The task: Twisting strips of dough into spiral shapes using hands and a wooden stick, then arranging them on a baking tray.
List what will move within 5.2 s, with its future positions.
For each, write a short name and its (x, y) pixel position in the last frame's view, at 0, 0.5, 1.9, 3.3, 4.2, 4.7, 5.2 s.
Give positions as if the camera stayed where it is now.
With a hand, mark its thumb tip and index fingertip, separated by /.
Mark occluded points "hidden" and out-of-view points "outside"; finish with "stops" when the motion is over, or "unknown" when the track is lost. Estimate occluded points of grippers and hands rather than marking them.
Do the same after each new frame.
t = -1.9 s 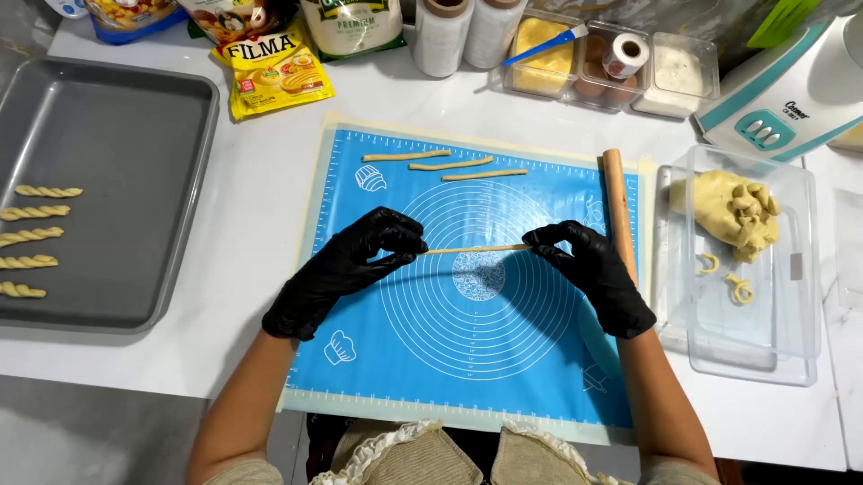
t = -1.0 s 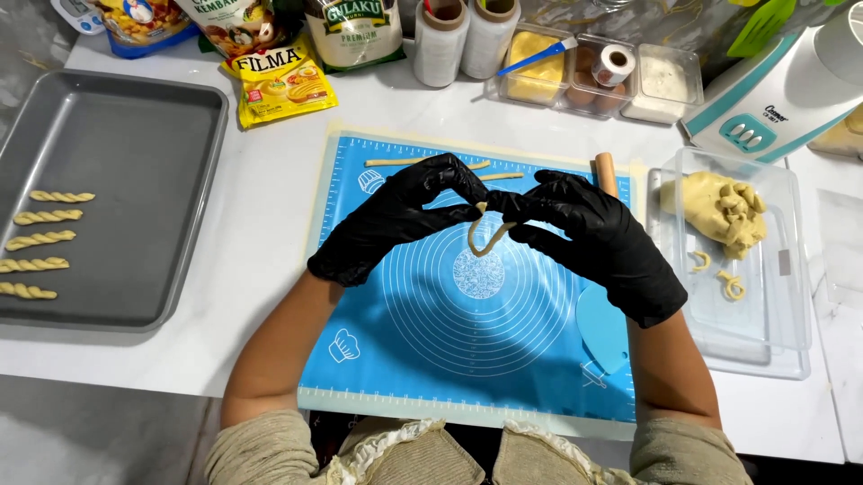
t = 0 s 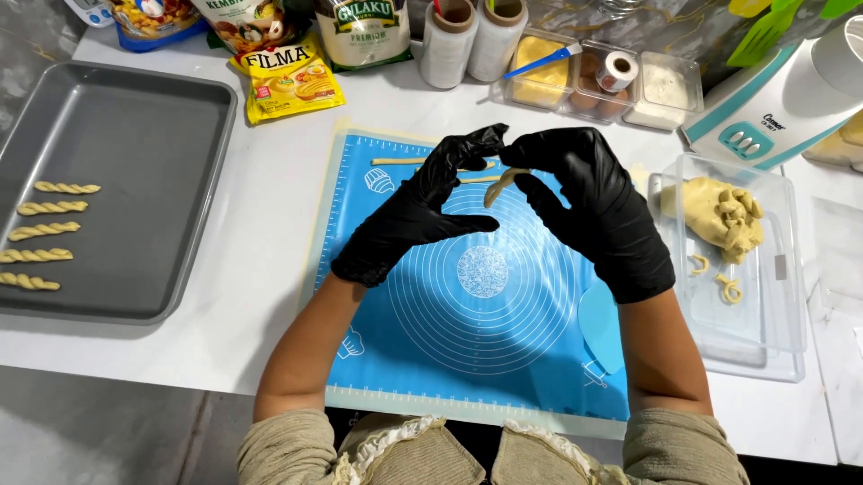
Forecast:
dough strip: (502, 183) (512, 181) (518, 229) (511, 219) (485, 214) (459, 230) (455, 230)
left hand: (505, 180)/(513, 136) (519, 200)/(508, 145) (519, 247)/(515, 231) (491, 227)/(503, 208) (462, 213)/(437, 215) (439, 236)/(416, 231) (437, 244)/(421, 228)
right hand: (523, 182)/(515, 150) (550, 161)/(544, 139) (524, 208)/(527, 198) (528, 227)/(540, 207) (495, 231)/(503, 207) (474, 241)/(465, 214) (463, 241)/(457, 212)

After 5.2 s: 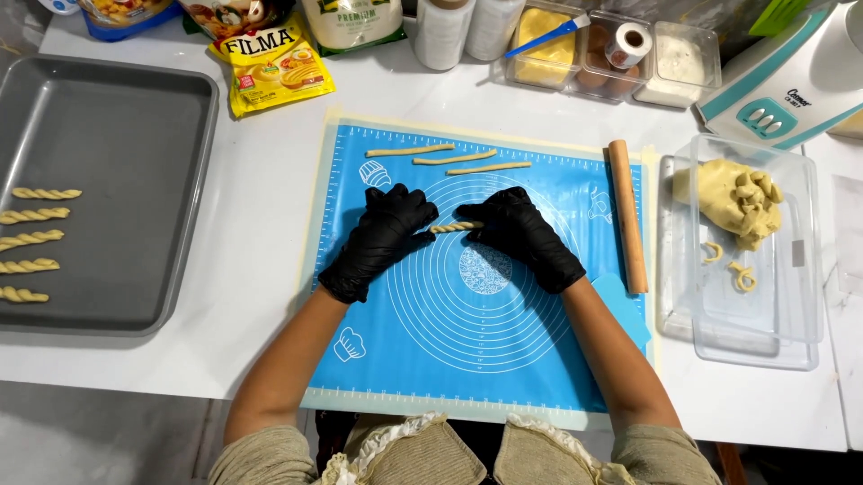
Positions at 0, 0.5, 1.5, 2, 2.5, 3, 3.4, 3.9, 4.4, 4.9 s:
light blue dough scraper: (622, 307) (622, 307) (582, 290) (491, 220) (490, 225) (553, 271) stops
left hand: (437, 240)/(420, 224) (467, 236)/(465, 226) (457, 234)/(458, 216) (483, 234)/(471, 221) (479, 231)/(472, 218) (438, 250)/(433, 225) (442, 243)/(436, 231) (437, 231)/(436, 223) (437, 226)/(440, 223) (436, 226)/(429, 223)
right hand: (465, 238)/(458, 208) (496, 230)/(489, 199) (588, 322)/(617, 256) (497, 247)/(509, 191) (488, 249)/(485, 206) (566, 253)/(559, 211) (497, 212)/(488, 205) (531, 229)/(527, 219) (474, 228)/(470, 214) (479, 229)/(467, 215)

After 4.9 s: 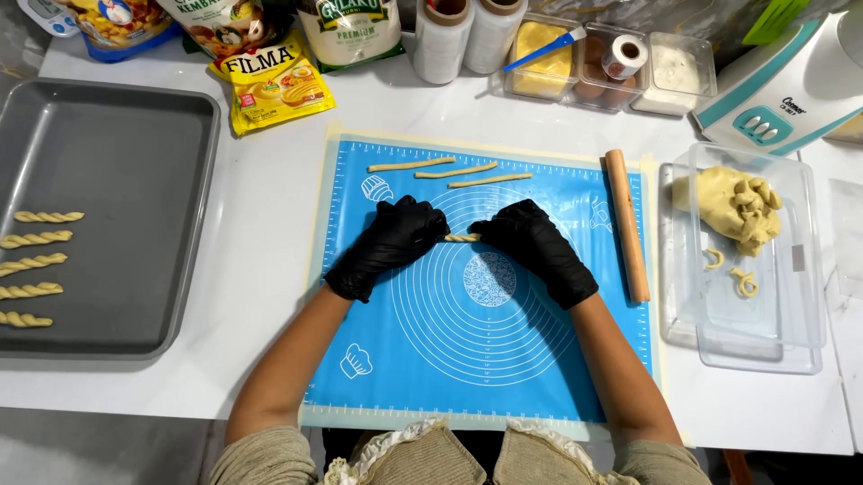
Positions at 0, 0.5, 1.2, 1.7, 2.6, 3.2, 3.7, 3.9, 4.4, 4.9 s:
dough strip: (461, 238) (472, 236) (473, 236) (472, 236) (449, 229) (106, 212) (47, 196) (46, 195) (48, 194) (59, 199)
left hand: (441, 239)/(434, 236) (471, 244)/(466, 234) (473, 242)/(462, 234) (473, 244)/(458, 235) (430, 231)/(429, 230) (86, 215)/(79, 208) (25, 189)/(1, 164) (16, 184)/outside (4, 175)/outside (6, 182)/(58, 202)
right hand: (483, 241)/(471, 227) (482, 240)/(480, 225) (488, 242)/(488, 231) (489, 242)/(483, 230) (473, 236)/(466, 225) (122, 218)/(102, 197) (60, 200)/(66, 180) (66, 200)/(70, 179) (82, 197)/(68, 186) (152, 137)/(102, 104)

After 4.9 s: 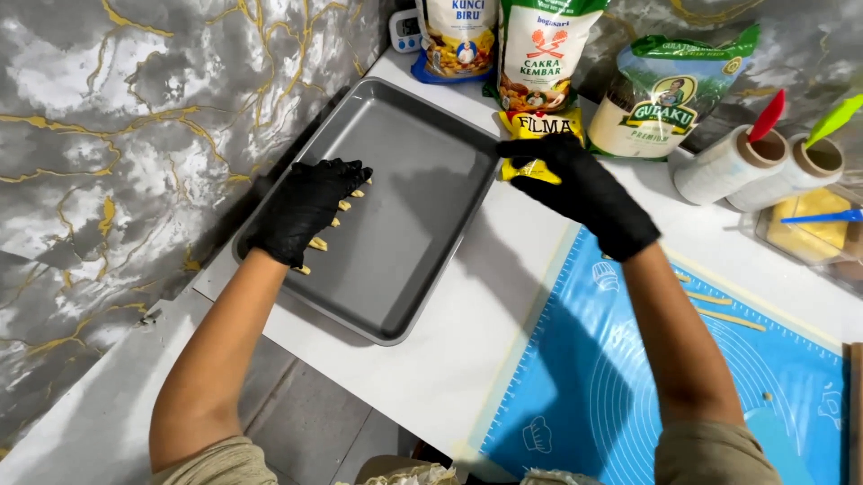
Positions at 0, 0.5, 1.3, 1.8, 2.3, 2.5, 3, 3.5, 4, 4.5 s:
dough strip: (729, 318) (729, 318) (735, 327) (765, 354) (726, 328) (720, 325) (719, 422) (735, 434) (686, 407) (714, 384)
light blue dough scraper: (773, 442) (773, 442) (773, 442) (773, 442) (773, 442) (773, 442) (773, 442) outside outside outside
left hand: (361, 166)/(366, 188) (343, 187)/(385, 160) (687, 397)/(709, 385) (686, 379)/(677, 356) (695, 320)/(693, 307) (681, 306)/(685, 300) (670, 406)/(669, 404) (694, 426)/(672, 411) (612, 348)/(617, 348) (666, 359)/(660, 345)
right hand: (515, 186)/(500, 150) outside (784, 361)/(781, 347) (812, 372)/(815, 349) (699, 373)/(698, 353) (712, 357)/(717, 353) (754, 442)/(758, 435) outside/(834, 433) (732, 435)/(723, 408) (793, 427)/(791, 403)

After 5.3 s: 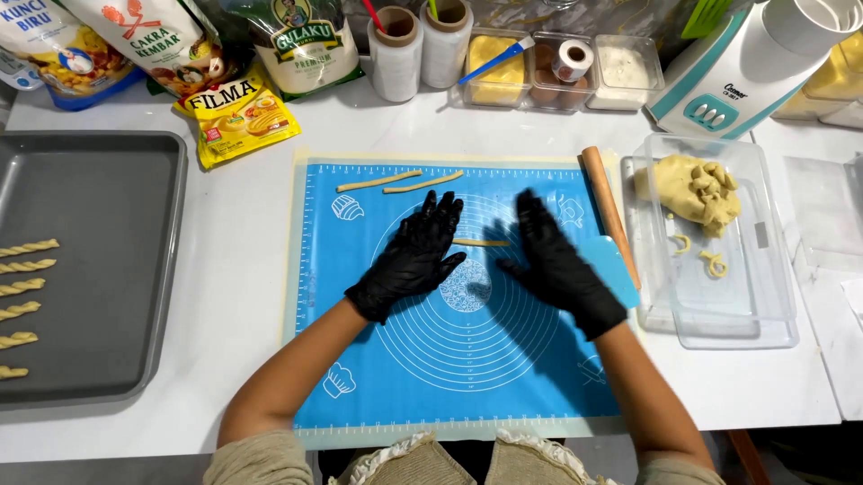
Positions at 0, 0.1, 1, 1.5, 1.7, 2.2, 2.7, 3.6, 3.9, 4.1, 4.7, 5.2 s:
dough strip: (472, 242) (466, 242) hidden hidden (461, 273) (461, 281) (460, 288) (463, 306) (465, 278) (459, 244) (461, 232) (457, 249)
left hand: (468, 254)/(460, 203) (474, 250)/(467, 203) (475, 283)/(461, 232) (467, 317)/(449, 257) (460, 308)/(443, 247) (478, 259)/(470, 211) (471, 312)/(469, 259) (418, 308)/(425, 296) (437, 269)/(429, 286) (438, 249)/(433, 251) (467, 239)/(455, 193) (452, 287)/(438, 235)
right hand: (504, 257)/(522, 194) (461, 283)/(473, 217) (452, 313)/(457, 247) (462, 337)/(460, 278) (460, 341)/(467, 272) (437, 287)/(463, 228) (450, 336)/(456, 266) (496, 311)/(485, 298) (501, 283)/(492, 272) (501, 247)/(487, 241) (457, 266)/(472, 203) (468, 298)/(474, 239)

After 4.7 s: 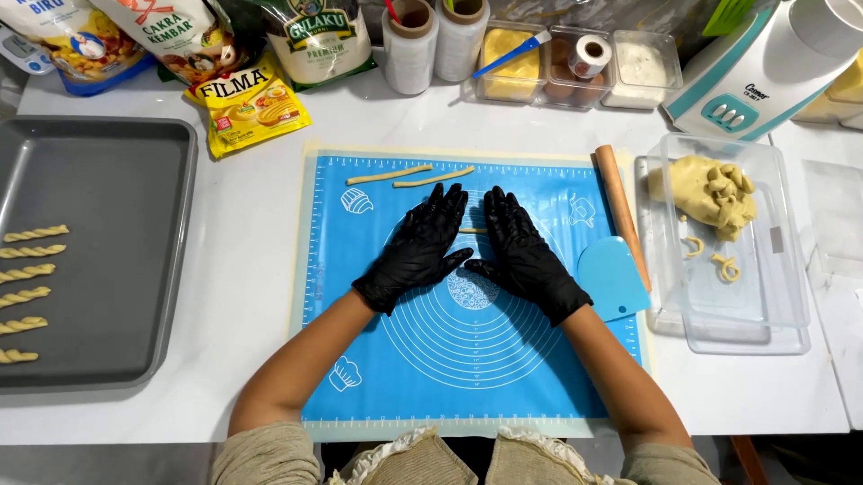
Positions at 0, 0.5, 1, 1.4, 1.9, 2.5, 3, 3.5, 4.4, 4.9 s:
dough strip: (472, 230) (467, 247) (467, 258) (472, 258) (481, 286) (474, 292) (470, 291) (468, 288) (466, 286) (467, 279)
left hand: (478, 238)/(467, 190) (461, 285)/(449, 232) (445, 316)/(445, 265) (411, 266)/(432, 246) (400, 290)/(442, 284) (442, 318)/(448, 266) (458, 354)/(442, 289) (446, 375)/(448, 321) (418, 341)/(435, 320) (386, 273)/(409, 262)
right hand: (467, 264)/(484, 201) (477, 297)/(485, 237) (487, 322)/(493, 266) (512, 287)/(508, 248) (521, 281)/(511, 270) (508, 337)/(511, 283) (494, 325)/(496, 274) (485, 304)/(491, 244) (496, 266)/(477, 250) (512, 270)/(498, 260)

